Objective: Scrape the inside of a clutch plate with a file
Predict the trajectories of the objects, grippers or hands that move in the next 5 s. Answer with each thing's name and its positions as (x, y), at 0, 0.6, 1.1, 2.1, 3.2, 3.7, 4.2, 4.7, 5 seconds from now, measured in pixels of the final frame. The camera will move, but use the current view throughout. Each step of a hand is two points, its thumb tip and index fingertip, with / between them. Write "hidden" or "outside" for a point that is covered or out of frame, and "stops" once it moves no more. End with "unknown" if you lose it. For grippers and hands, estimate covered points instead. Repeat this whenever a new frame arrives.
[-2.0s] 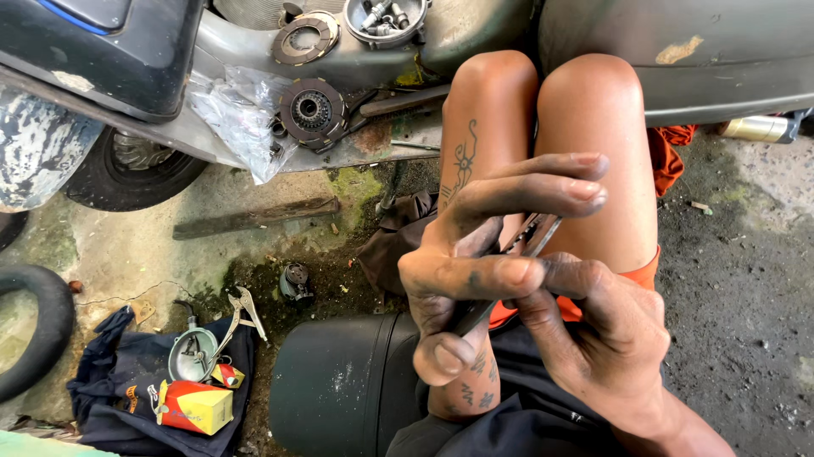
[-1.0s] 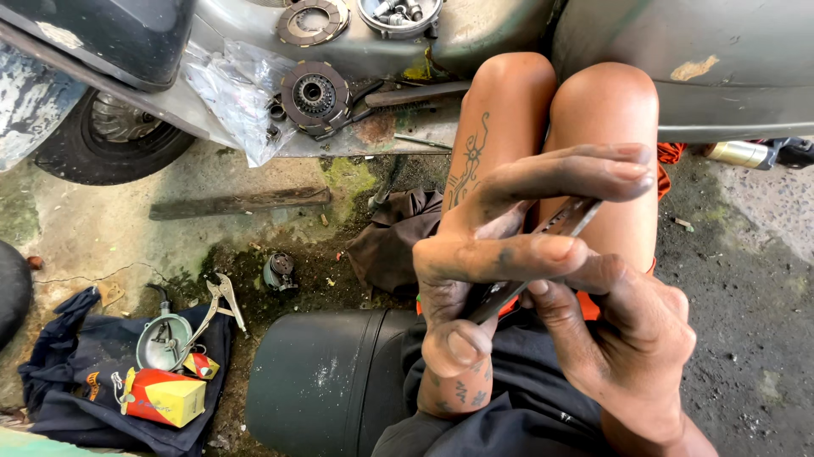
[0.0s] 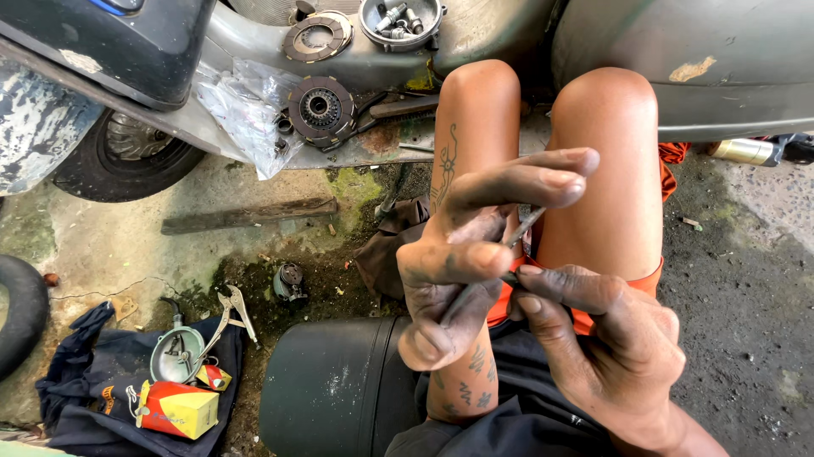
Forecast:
toothed metal clutch plate: (496, 260) (508, 273) (474, 251) (497, 278) (496, 277) (488, 276) (473, 271) (487, 278) (483, 274)
left hand: (424, 326)/(503, 263) (436, 358)/(546, 276) (412, 317)/(465, 245) (429, 351)/(501, 296) (435, 350)/(516, 296) (431, 344)/(504, 294) (436, 327)/(476, 288) (437, 361)/(505, 296) (426, 346)/(497, 290)
right hand: (530, 298)/(535, 276) (536, 295)/(544, 277) (531, 297)/(535, 284) (522, 299)/(524, 300) (516, 299)/(518, 310) (513, 301)/(515, 305) (511, 299)/(508, 289) (513, 306)/(519, 317) (510, 298)/(515, 309)

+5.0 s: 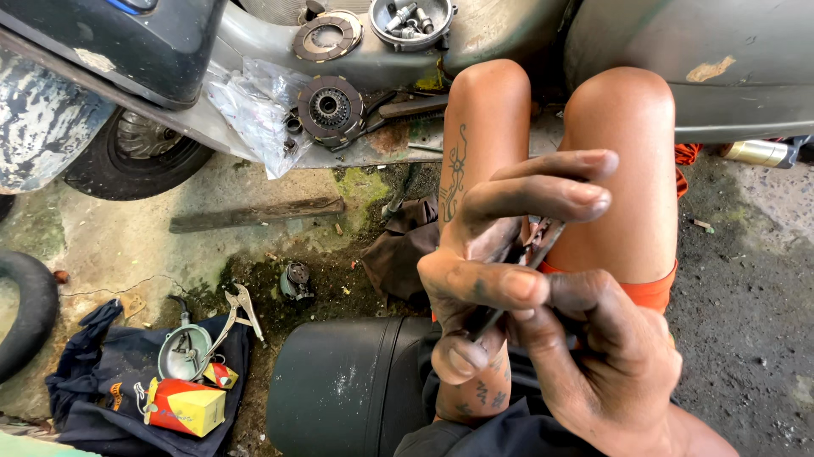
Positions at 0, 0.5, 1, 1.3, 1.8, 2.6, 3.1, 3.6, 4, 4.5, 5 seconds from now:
toothed metal clutch plate: (515, 274) (513, 272) (515, 277) (496, 266) (472, 282) (469, 259) (472, 276) (478, 272) (461, 260) (495, 278) (495, 272)
left hand: (453, 347)/(533, 291) (459, 343)/(531, 286) (463, 354)/(536, 294) (449, 346)/(519, 285) (427, 341)/(484, 303) (406, 332)/(454, 277) (420, 340)/(473, 295) (420, 339)/(476, 284) (399, 329)/(445, 278) (440, 352)/(519, 300) (432, 350)/(512, 288)
right hand: (530, 299)/(535, 310) (528, 306)/(531, 307) (527, 310)/(533, 322) (538, 265)/(539, 242) (492, 309)/(493, 299) (534, 302)/(531, 289) (504, 305)/(504, 289) (514, 300)/(515, 291) (533, 293)/(537, 284) (523, 290)/(519, 279) (523, 292)/(533, 293)

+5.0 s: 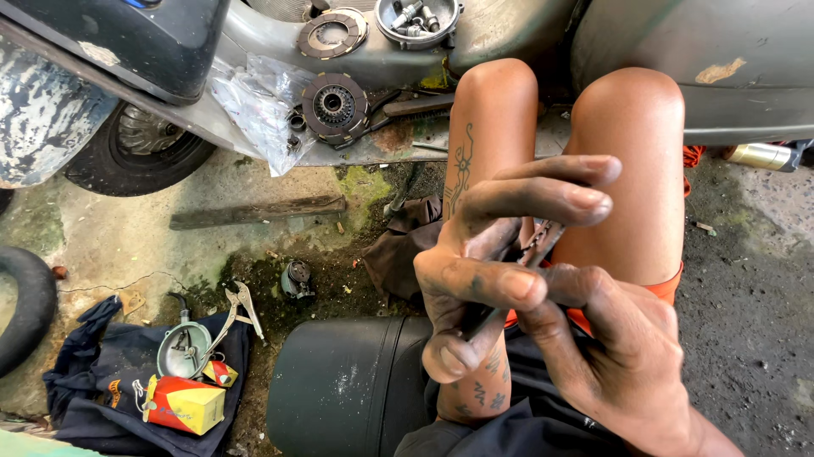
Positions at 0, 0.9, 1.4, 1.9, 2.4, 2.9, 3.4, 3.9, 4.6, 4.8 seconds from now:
toothed metal clutch plate: (513, 274) (510, 272) (480, 242) (489, 255) (480, 241) (500, 215) (507, 247) (491, 237) (494, 235) (505, 239)
small dark flat file piece: hidden hidden (516, 278) (506, 275) (497, 273) (542, 241) (502, 266) (495, 263) stops
left hand: (445, 353)/(533, 291) (467, 369)/(530, 287) (412, 313)/(462, 241) (425, 331)/(505, 255) (423, 318)/(472, 231) (380, 256)/(481, 148) (431, 322)/(490, 162) (424, 305)/(471, 145) (438, 318)/(478, 146) (450, 325)/(503, 148)
right hand: (533, 295)/(543, 295) (530, 282)/(537, 298) (541, 299)/(540, 286) (526, 286)/(527, 273) (525, 298)/(522, 283) (569, 254)/(568, 232) (523, 287)/(524, 271) (520, 290)/(528, 271) (513, 283)/(510, 263) (513, 278)/(514, 260)

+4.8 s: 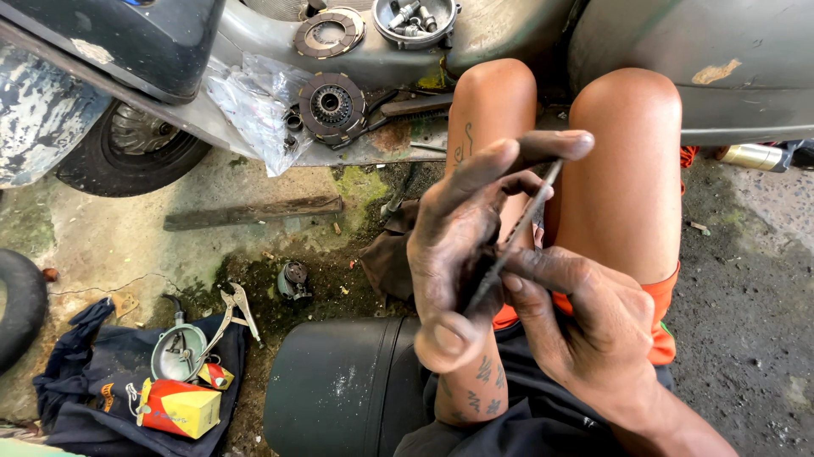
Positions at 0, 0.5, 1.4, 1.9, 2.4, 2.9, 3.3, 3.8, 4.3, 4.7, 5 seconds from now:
toothed metal clutch plate: (511, 239) (465, 221) (493, 234) (463, 220) (475, 229) (484, 228) (484, 223) (470, 214) (558, 252) (656, 206) (539, 203)
small dark flat file piece: (493, 258) (520, 264) (489, 262) (480, 263) (489, 255) (491, 252) (482, 255) (538, 257) (685, 123) (807, 58) outside
left hand: (456, 326)/(509, 148) (390, 283)/(448, 138) (421, 316)/(496, 156) (388, 269)/(471, 146) (385, 257)/(495, 154) (411, 267)/(500, 151) (424, 279)/(500, 151) (397, 250)/(480, 134) (480, 232)/(591, 150) (588, 245)/(657, 165) (429, 234)/(488, 208)
right hand: (515, 278)/(516, 260) (545, 284)/(546, 264) (513, 285)/(510, 269) (507, 290)/(494, 267) (513, 277)/(517, 258) (515, 276)/(516, 260) (508, 279)/(505, 263) (570, 264)/(561, 252) (699, 141)/(744, 129) outside outside/(790, 202)

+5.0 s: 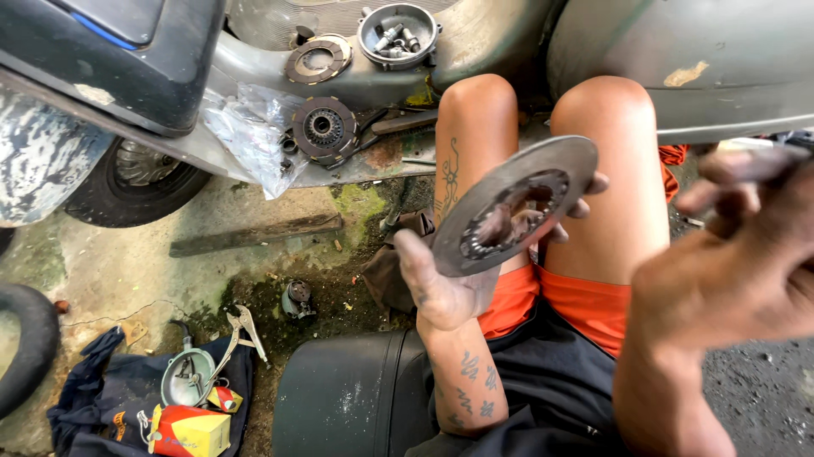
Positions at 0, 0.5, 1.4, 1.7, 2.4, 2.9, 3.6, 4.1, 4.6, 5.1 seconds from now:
toothed metal clutch plate: (514, 208) (506, 242) (451, 246) (465, 268) (464, 253) (477, 249) (468, 247) (467, 246) (428, 221) (441, 232)
small dark flat file piece: (801, 146) (504, 264) (491, 279) (480, 293) (473, 273) (472, 271) (470, 267) (467, 264) (480, 277) (484, 261)
left hand: (412, 244)/(466, 216) (376, 342)/(547, 163) (349, 324)/(443, 147) (374, 350)/(461, 179) (363, 357)/(477, 170) (386, 356)/(475, 152) (364, 367)/(477, 159) (396, 345)/(487, 160) (329, 309)/(442, 148) (337, 320)/(480, 169)
right hand: (813, 167)/(738, 193) (524, 290)/(531, 261) (517, 305)/(517, 278) (508, 318)/(511, 292) (492, 301)/(495, 273) (495, 294)/(495, 282) (495, 294)/(492, 266) (495, 287)/(491, 274) (508, 303)/(498, 283) (509, 288)/(508, 254)

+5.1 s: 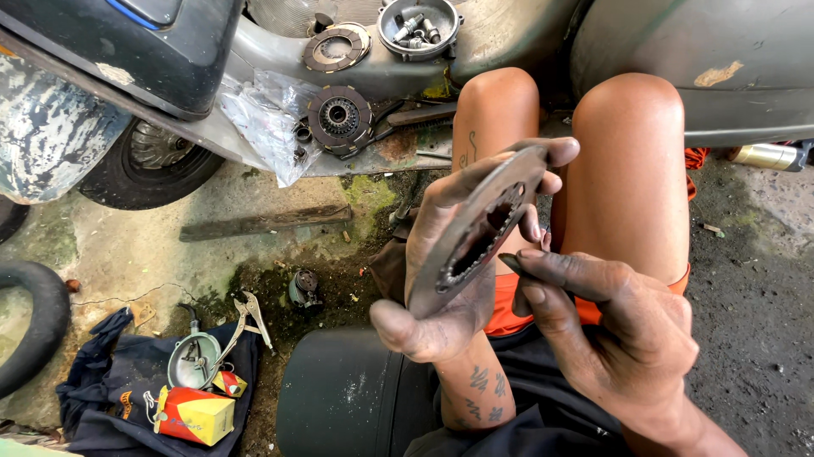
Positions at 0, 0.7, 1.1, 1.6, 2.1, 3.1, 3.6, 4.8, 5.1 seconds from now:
toothed metal clutch plate: (478, 232) (512, 234) (495, 233) (494, 238) (527, 227) (559, 241) (644, 254) (524, 235) (549, 238)
small dark flat file piece: (511, 263) (493, 253) (505, 257) (522, 263) (503, 245) (804, 164) outside (512, 264) (504, 254)
left hand: (370, 317)/(520, 169) (447, 313)/(539, 181) (430, 309)/(529, 173) (405, 298)/(518, 160) (469, 299)/(517, 137) (482, 304)/(566, 151) (617, 298)/(660, 189) (425, 348)/(553, 141) (467, 331)/(553, 139)
right hand: (537, 291)/(537, 257) (524, 278)/(521, 268) (506, 293)/(496, 273) (550, 286)/(546, 259) (533, 268)/(530, 255) outside/(752, 195) outside (534, 289)/(535, 267) (535, 279)/(540, 269)

